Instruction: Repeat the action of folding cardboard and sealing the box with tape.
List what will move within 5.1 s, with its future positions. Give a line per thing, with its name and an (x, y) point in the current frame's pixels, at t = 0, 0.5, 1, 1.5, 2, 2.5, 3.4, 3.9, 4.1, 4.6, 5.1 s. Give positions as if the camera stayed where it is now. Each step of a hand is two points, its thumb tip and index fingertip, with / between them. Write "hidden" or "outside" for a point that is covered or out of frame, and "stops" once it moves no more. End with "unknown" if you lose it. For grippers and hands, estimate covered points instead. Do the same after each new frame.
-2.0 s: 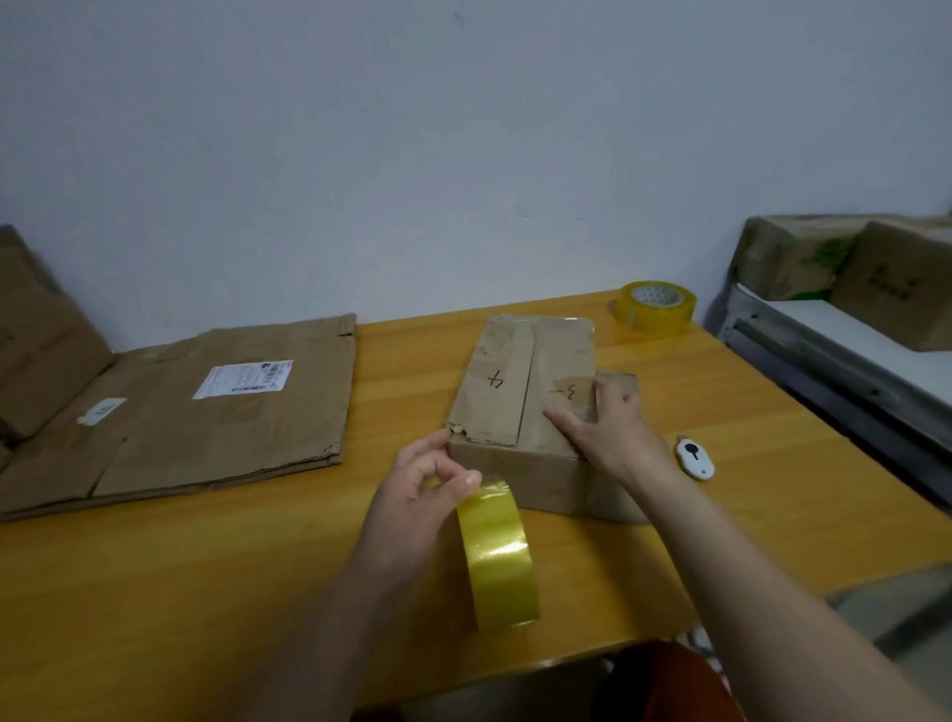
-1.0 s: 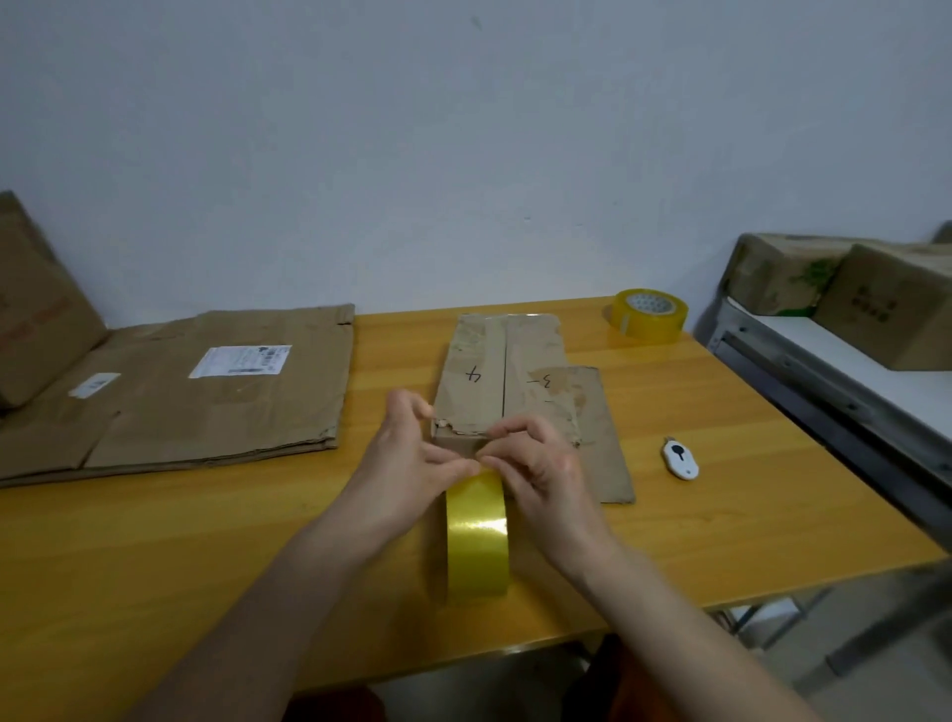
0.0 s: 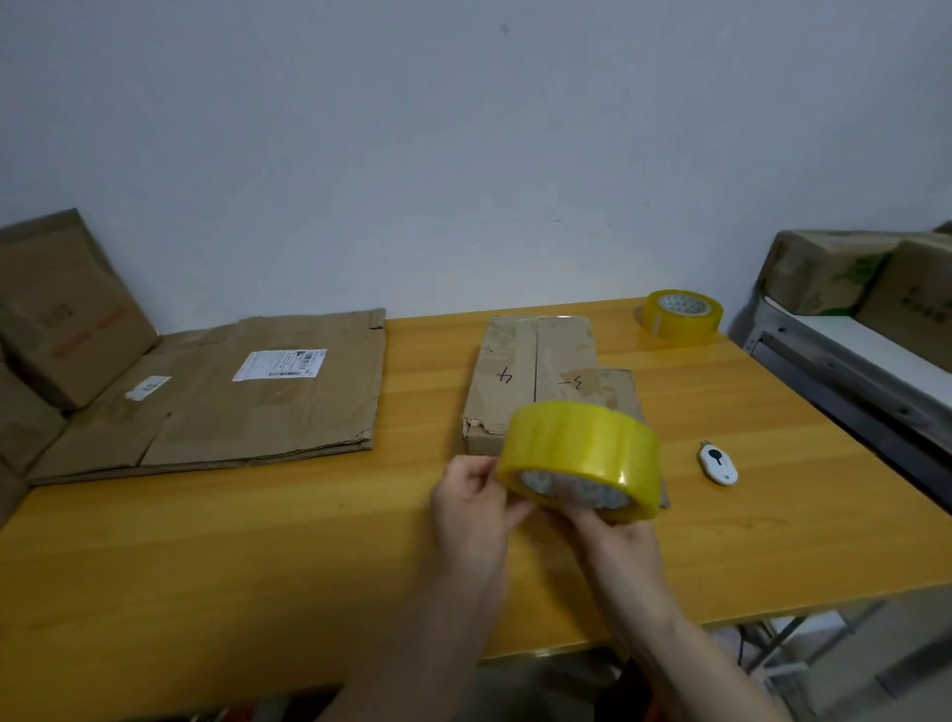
small cardboard box: (543, 375) (543, 375) (543, 375) (543, 375) (543, 375) (523, 365) (551, 368) (557, 371) (561, 370) (586, 393) (584, 388)
yellow tape roll: (580, 462) (646, 480) (681, 435) (663, 426) (658, 437) (581, 459) (516, 501) (526, 481) stops
small white box cutter: (717, 463) (717, 463) (717, 463) (717, 463) (717, 463) (717, 463) (717, 463) (713, 453) (711, 449) (749, 447) (578, 445)
left hand: (503, 470)/(504, 466) (456, 435)/(453, 455) (447, 399)/(443, 424) (440, 412)/(435, 429) (448, 429)/(436, 452) (486, 408)/(493, 397) (501, 411)/(476, 381) (504, 420)/(484, 365) (502, 425)/(483, 369) (499, 430)/(501, 370) (503, 430)/(495, 367)
right hand: (550, 488)/(564, 450) (657, 461)/(670, 424) (724, 438)/(719, 395) (703, 430)/(702, 391) (694, 435)/(699, 413) (587, 469)/(599, 401) (504, 437)/(526, 420) (662, 436)/(677, 429) (705, 446)/(708, 447) (737, 449)/(738, 450) (559, 440)/(543, 444)

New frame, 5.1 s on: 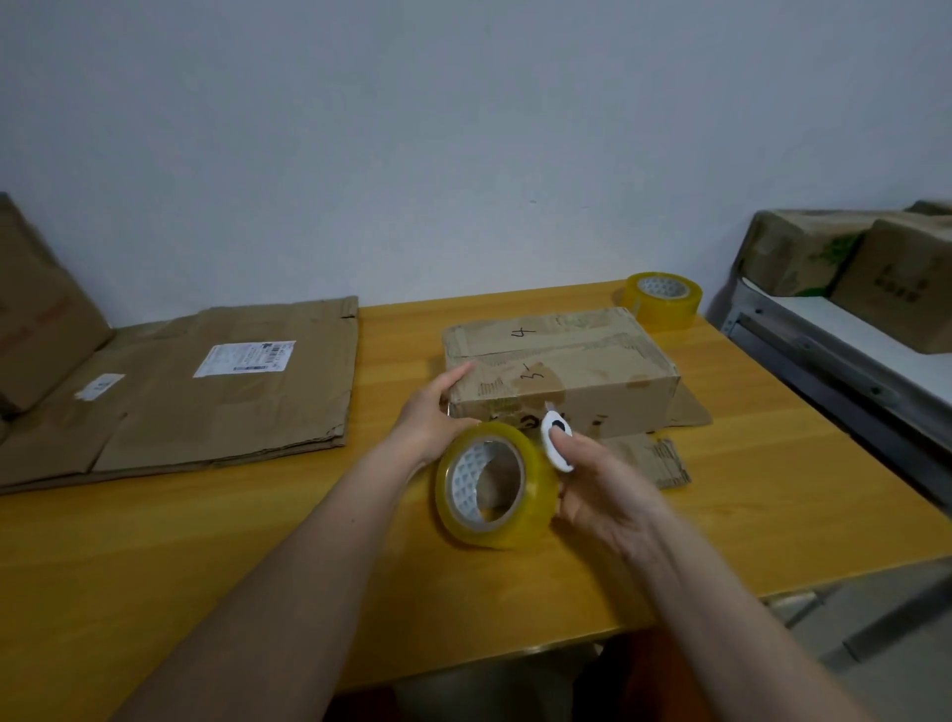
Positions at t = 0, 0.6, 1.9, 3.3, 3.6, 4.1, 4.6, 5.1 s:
yellow tape roll: (495, 485) (492, 506) (496, 486) (500, 492) (507, 506) (505, 515) (505, 513) (638, 466)
small white box cutter: (556, 441) (540, 411) (489, 393) (624, 493) stops
left hand: (481, 423)/(471, 358) (498, 429)/(490, 441) (482, 423)/(450, 353) (468, 438)/(430, 368) (483, 438)/(446, 352) (482, 448)/(481, 427) (491, 442)/(492, 442) (618, 396)/(613, 407)
right hand: (538, 434)/(521, 438) (528, 408)/(532, 429) (499, 398)/(494, 386) (483, 377)/(479, 341) (477, 424)/(490, 436) (482, 434)/(506, 444) (494, 445)/(493, 450) (606, 463)/(661, 416)

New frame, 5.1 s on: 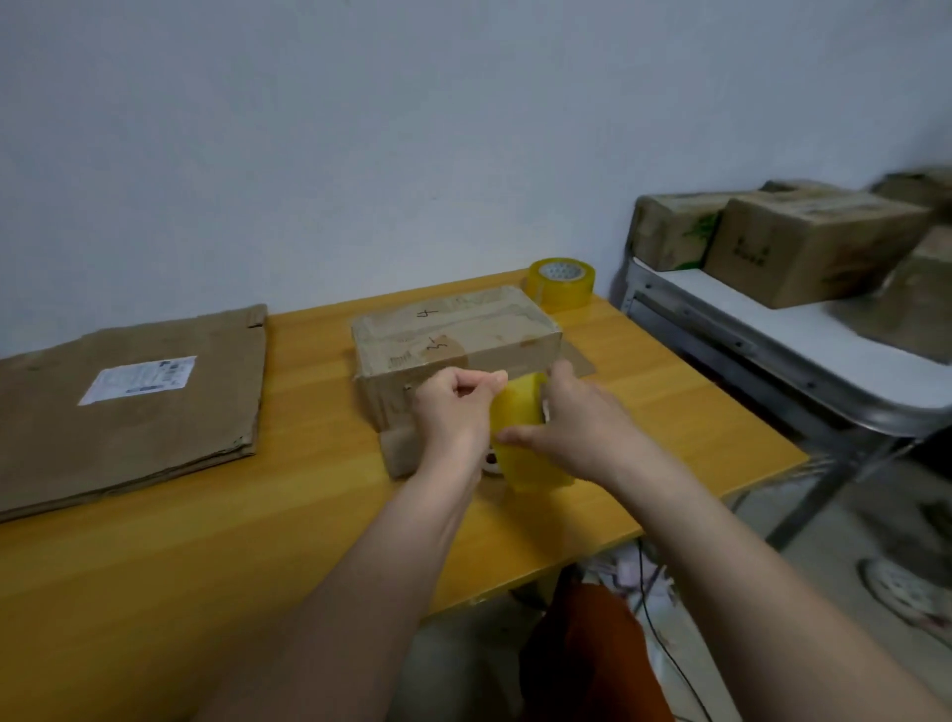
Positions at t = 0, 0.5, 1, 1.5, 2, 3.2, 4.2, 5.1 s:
small cardboard box: (457, 345) (464, 358) (395, 376) (371, 397) (361, 393) (365, 384) (365, 348) (384, 356)
yellow tape roll: (527, 429) (637, 413) (622, 421) stops
left hand: (502, 368)/(497, 378) (438, 336)/(436, 318) (378, 351)/(374, 387) (344, 375)/(359, 365) (383, 467)/(364, 409) (381, 433)/(351, 417) (285, 401)/(249, 365) (309, 369)/(302, 360)
right hand: (493, 429)/(541, 381) (607, 425)/(606, 407) (442, 326)/(418, 338) (398, 375)/(390, 378) (380, 440)/(390, 396) (382, 419)/(388, 374) (379, 313)/(387, 301) (486, 350)/(474, 336)

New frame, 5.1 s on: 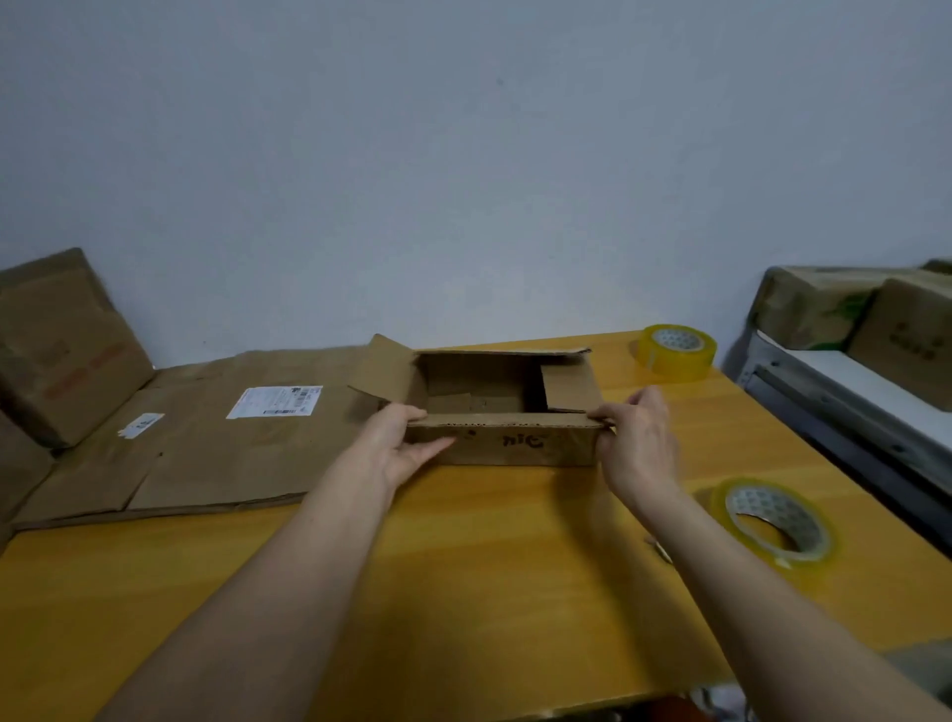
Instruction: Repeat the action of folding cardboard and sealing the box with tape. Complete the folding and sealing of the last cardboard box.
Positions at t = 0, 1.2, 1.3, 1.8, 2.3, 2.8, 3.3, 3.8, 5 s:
small cardboard box: (491, 409) (567, 330) stops
large cardboard box with white label: (223, 432) (223, 432) (223, 432) (280, 379) (338, 367) (445, 350) (493, 326) (492, 388) (494, 443)
left hand: (430, 420)/(422, 408) (374, 447)/(345, 427) (331, 467)/(290, 441) (235, 451)/(218, 397) (378, 386)/(386, 321) (527, 249)/(466, 252) (406, 179)/(436, 160) (304, 338)/(308, 313) (377, 499)/(355, 362)
right hand: (608, 424)/(594, 407) (436, 411)/(441, 410) (371, 427)/(384, 431) (352, 333)/(357, 343) (397, 284)/(342, 300) (498, 206)/(456, 241) (531, 195)/(503, 215) (604, 260)/(588, 262) (613, 352)/(627, 333)

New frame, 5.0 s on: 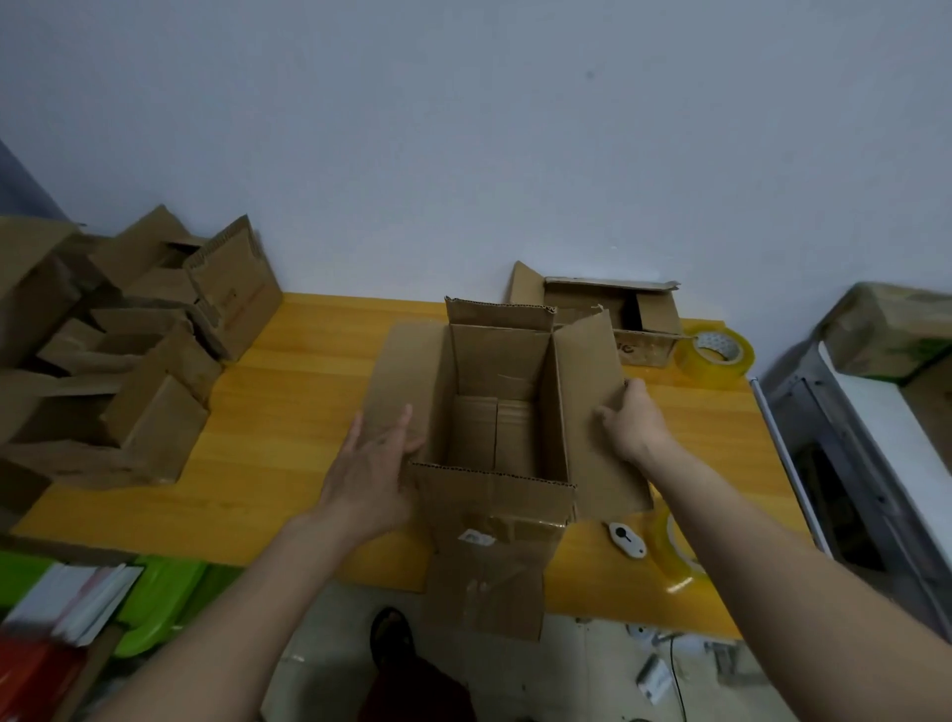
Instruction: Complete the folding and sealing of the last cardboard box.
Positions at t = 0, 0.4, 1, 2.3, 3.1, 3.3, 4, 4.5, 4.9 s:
large cardboard box with white label: (498, 447) (494, 451) (485, 438) (509, 426) (479, 442) (458, 443) (458, 448) (460, 452) (469, 449)
left hand: (409, 485)/(406, 395) (454, 476)/(407, 416) (462, 487)/(434, 432) (489, 445)/(458, 373) (521, 526)/(459, 445) (491, 559)/(460, 467) (547, 505)/(511, 407) (579, 503)/(572, 420) (587, 495)/(582, 417)
right hand: (599, 407)/(621, 386) (576, 495)/(566, 465) (535, 471)/(543, 425) (505, 450)/(497, 357) (504, 455)/(518, 405) (494, 456)/(493, 397) (562, 411)/(580, 379) (570, 424)/(571, 426) (630, 447)/(618, 445)

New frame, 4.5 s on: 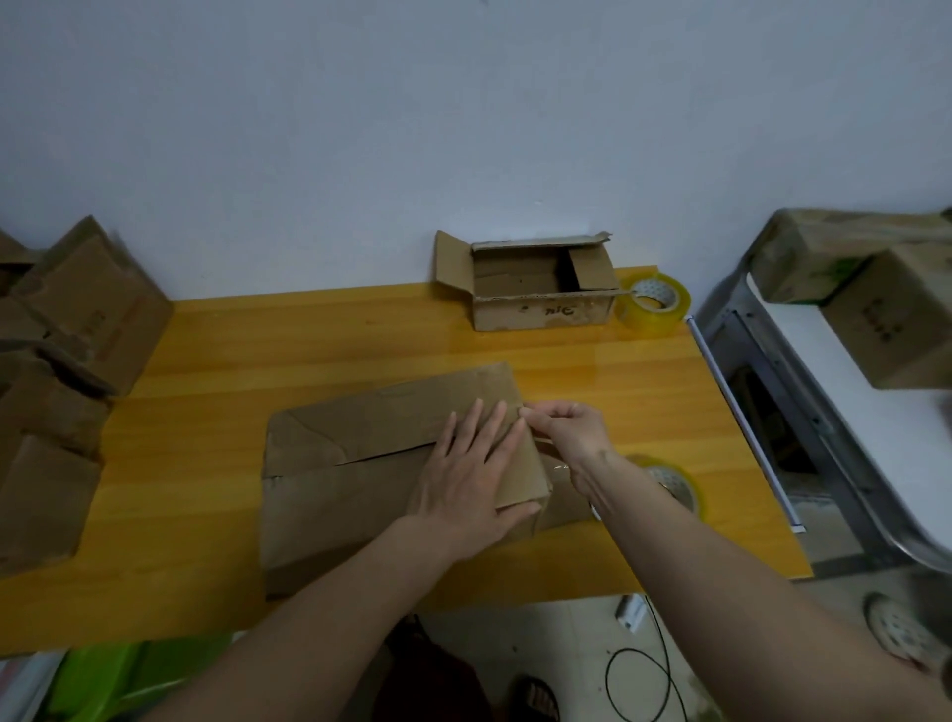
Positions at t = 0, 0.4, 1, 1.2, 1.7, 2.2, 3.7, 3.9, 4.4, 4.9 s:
yellow tape roll: (666, 491) (666, 491) (676, 495) (638, 446) (512, 394) (479, 408) (352, 436) (295, 453) (225, 445) (233, 445)
large cardboard box with white label: (402, 473) (410, 468) (419, 454) (418, 456) (414, 468) (414, 468) (414, 468) (414, 468) (414, 468) (410, 460)
left hand: (541, 502)/(522, 412) (548, 491)/(532, 406) (554, 487)/(529, 400) (555, 476)/(516, 388) (484, 434)/(463, 387) (453, 384)/(461, 390) (267, 459)/(272, 468) (240, 474)/(250, 482) (253, 476)/(276, 477) (334, 475)/(286, 420)
right hand: (520, 414)/(522, 416) (586, 425)/(573, 425) (662, 521)/(648, 498) (628, 463)/(621, 449) (529, 373)/(502, 358) (505, 372)/(480, 364) (433, 402)/(433, 388) (398, 407)/(399, 385) (357, 402)/(356, 378) (356, 408)/(354, 371)

